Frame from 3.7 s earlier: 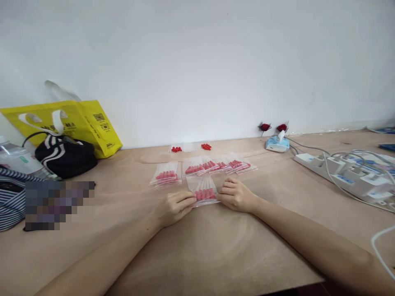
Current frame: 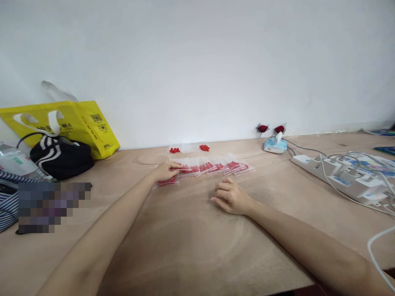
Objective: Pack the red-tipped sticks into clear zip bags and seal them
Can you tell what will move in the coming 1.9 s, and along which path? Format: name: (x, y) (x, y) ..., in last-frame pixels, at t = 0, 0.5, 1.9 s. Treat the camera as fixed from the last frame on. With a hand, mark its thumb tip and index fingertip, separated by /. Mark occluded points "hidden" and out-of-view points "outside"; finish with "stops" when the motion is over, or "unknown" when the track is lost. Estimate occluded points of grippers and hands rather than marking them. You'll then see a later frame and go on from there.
clear zip bag of red-tipped sticks: hidden (163, 174) (206, 187)
left hand: (181, 172)/(183, 167) (156, 185)/(160, 177) (195, 198)/(201, 197)

